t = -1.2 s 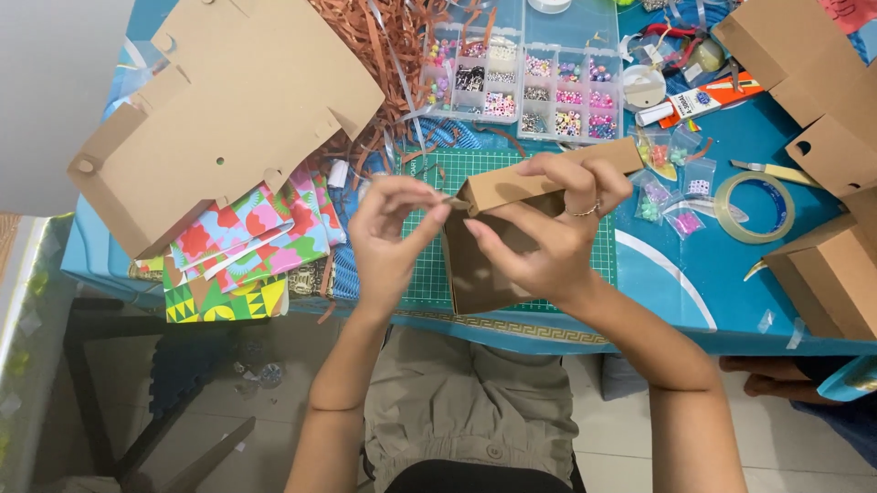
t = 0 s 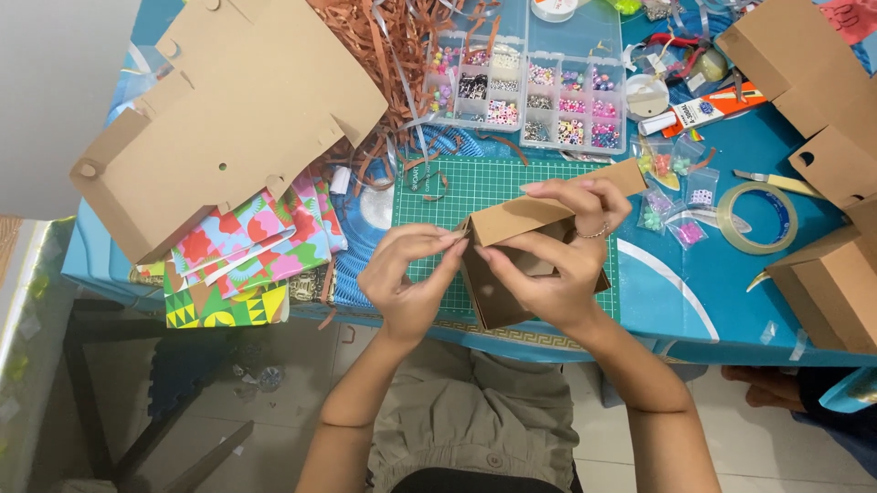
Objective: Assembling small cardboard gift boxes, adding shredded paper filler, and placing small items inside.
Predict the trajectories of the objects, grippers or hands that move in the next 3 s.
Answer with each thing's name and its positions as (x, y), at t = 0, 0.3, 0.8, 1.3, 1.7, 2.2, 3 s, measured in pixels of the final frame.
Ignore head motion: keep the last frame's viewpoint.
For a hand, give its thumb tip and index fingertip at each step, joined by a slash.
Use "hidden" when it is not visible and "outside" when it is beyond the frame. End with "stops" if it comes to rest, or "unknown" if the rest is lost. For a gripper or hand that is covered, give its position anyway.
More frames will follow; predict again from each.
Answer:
small brown cardboard box: (534, 242) (534, 232) (531, 226) (532, 219) (534, 221) (530, 208) (524, 210)
left hand: (466, 236)/(455, 238) (461, 238)/(450, 236) (469, 238)/(457, 242) (480, 243)/(468, 248) (465, 232)/(465, 235) (459, 205)/(469, 217) (459, 229)/(451, 226)
right hand: (484, 235)/(498, 242) (485, 229)/(499, 247) (486, 238)/(493, 244) (478, 228)/(499, 231) (487, 230)/(503, 235) (479, 214)/(494, 220) (488, 212)/(488, 225)

